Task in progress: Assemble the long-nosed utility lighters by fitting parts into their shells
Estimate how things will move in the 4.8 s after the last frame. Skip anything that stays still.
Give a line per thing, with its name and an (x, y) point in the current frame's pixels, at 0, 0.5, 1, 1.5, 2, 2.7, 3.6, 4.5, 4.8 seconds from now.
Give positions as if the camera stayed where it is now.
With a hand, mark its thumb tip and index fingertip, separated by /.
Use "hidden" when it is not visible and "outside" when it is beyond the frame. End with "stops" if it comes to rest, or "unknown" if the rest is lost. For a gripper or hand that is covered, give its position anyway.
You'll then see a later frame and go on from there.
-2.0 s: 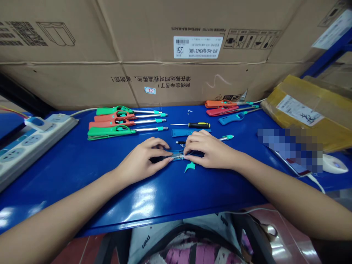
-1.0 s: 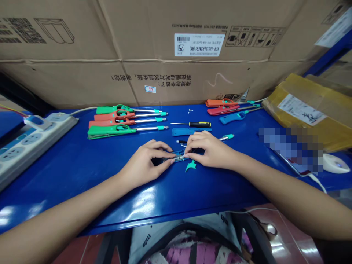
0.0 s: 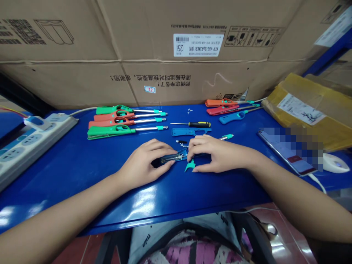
teal plastic trigger: (190, 166) (189, 151) (206, 138) stops
metal nozzle tube with teal tip: (223, 138) (223, 138) (223, 138) (218, 157) (226, 154) (237, 151) stops
small black piezo igniter: (181, 142) (181, 142) (181, 142) (181, 142) (182, 157) (183, 156) stops
left hand: (173, 162)/(179, 155) (172, 163)/(181, 158) (166, 168)/(176, 164) (165, 167)/(175, 164) (168, 168)/(179, 163) (170, 168)/(180, 162) (172, 169)/(183, 161) (169, 174)/(186, 163) (168, 167)/(183, 152)
right hand: (194, 169)/(190, 165) (191, 153)/(190, 150) (207, 140)/(206, 137) (209, 162)/(210, 161) (188, 159)/(186, 159) (191, 154)/(192, 157) (195, 152)/(189, 156) (188, 155)/(190, 155) (188, 155)/(190, 155)

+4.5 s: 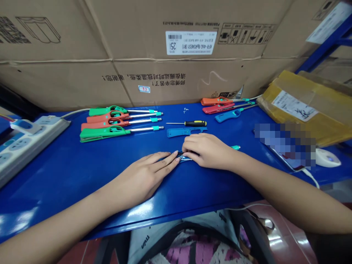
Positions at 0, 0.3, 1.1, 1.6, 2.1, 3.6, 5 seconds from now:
blue lighter shell half: (182, 158) (178, 158) (173, 155) (174, 156) (174, 155) (173, 155) (178, 155)
metal nozzle tube with teal tip: (234, 148) (234, 148) (237, 153) (238, 154) (233, 154) (228, 153) (234, 152)
left hand: (165, 174)/(182, 163) (164, 168)/(179, 152) (166, 166)/(174, 162) (168, 163)/(175, 158) (169, 161)/(175, 156) (167, 159)/(169, 159) (172, 172)/(176, 159)
right hand: (184, 155)/(186, 155) (184, 154)/(186, 155) (180, 164)/(177, 161) (179, 156)/(180, 160) (178, 156)/(179, 158) (180, 156)/(179, 158) (179, 153)/(183, 150)

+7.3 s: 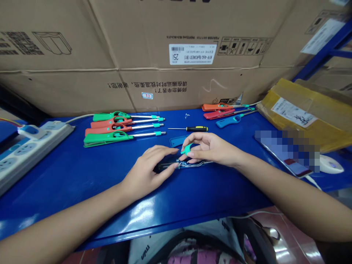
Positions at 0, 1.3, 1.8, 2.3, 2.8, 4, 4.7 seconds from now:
teal plastic trigger: (187, 150) (183, 159) (191, 159) (191, 163) (187, 163) stops
left hand: (176, 166)/(179, 153) (177, 163)/(177, 163) (178, 170)/(182, 159) (177, 171)/(183, 163) (177, 172)/(183, 164) (178, 170)/(183, 163) (178, 169)/(182, 161)
right hand: (187, 156)/(186, 147) (186, 167)/(179, 158) (198, 161)/(191, 162) (200, 163)/(194, 163) (198, 162)/(196, 166) (194, 161)/(196, 165) (195, 161)/(197, 163)

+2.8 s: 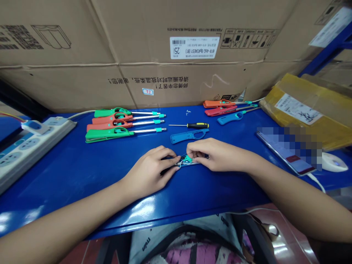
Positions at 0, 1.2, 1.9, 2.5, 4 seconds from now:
teal plastic trigger: (188, 159) (188, 157) (188, 157) (180, 162) (181, 167)
clear lighter fuel tank: (172, 166) (171, 166) (170, 164) (168, 168) (167, 172)
right hand: (198, 159)/(196, 162) (195, 158)/(197, 162) (195, 157)/(198, 159) (187, 164)/(194, 166) (185, 171)/(187, 160)

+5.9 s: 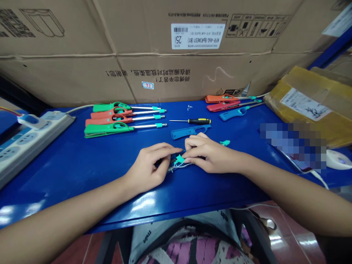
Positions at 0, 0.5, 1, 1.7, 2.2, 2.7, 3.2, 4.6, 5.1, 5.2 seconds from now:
teal plastic trigger: (179, 159) (178, 159) (178, 160) (180, 158) (178, 158) (176, 158) (178, 154) (179, 152) stops
clear lighter fuel tank: (169, 169) (170, 169) (170, 169) (165, 173) (162, 175) (162, 175) (162, 172) (165, 155) stops
blue lighter shell half: (175, 155) (175, 156) (175, 155) (183, 152) (183, 153) (180, 152) (174, 155) (174, 153) stops
left hand: (169, 156)/(184, 152) (172, 156)/(184, 152) (173, 157)/(185, 153) (175, 158)/(182, 148) (176, 155)/(182, 151) (175, 152)/(180, 149) (170, 175)/(163, 173) (168, 150)/(162, 157) (164, 149)/(164, 150) (165, 149)/(166, 149)
right hand: (185, 160)/(186, 165) (186, 159)/(186, 164) (183, 161)/(181, 163) (186, 158)/(185, 152) (184, 160)/(180, 151) (182, 158)/(182, 149) (184, 154)/(185, 153) stops

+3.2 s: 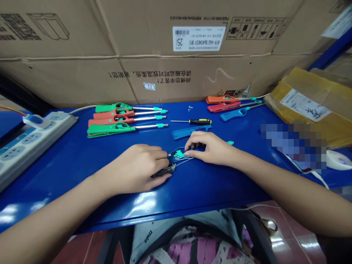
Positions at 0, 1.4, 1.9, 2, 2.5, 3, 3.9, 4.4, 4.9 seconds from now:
clear lighter fuel tank: (164, 172) (166, 155) (166, 154) (166, 154) (165, 154) (171, 155) (169, 157) (170, 156) (172, 154)
blue lighter shell half: (175, 155) (175, 153) (175, 152) (174, 152) (175, 152) (178, 152) (185, 153) (185, 152) (176, 157)
left hand: (171, 175)/(164, 172) (169, 150)/(164, 157) (165, 149)/(165, 150) (167, 149)/(168, 149) (168, 154)/(168, 153) (170, 156)/(179, 151) (173, 161)/(180, 158) (173, 163)/(178, 153) (171, 161)/(174, 152)
right hand: (186, 154)/(186, 153) (186, 153)/(187, 155) (186, 153)/(187, 155) (186, 153)/(187, 155) (187, 153)/(187, 155) (187, 152)/(186, 153) (181, 159)/(183, 160) (182, 155)/(182, 157) (185, 151)/(183, 152)

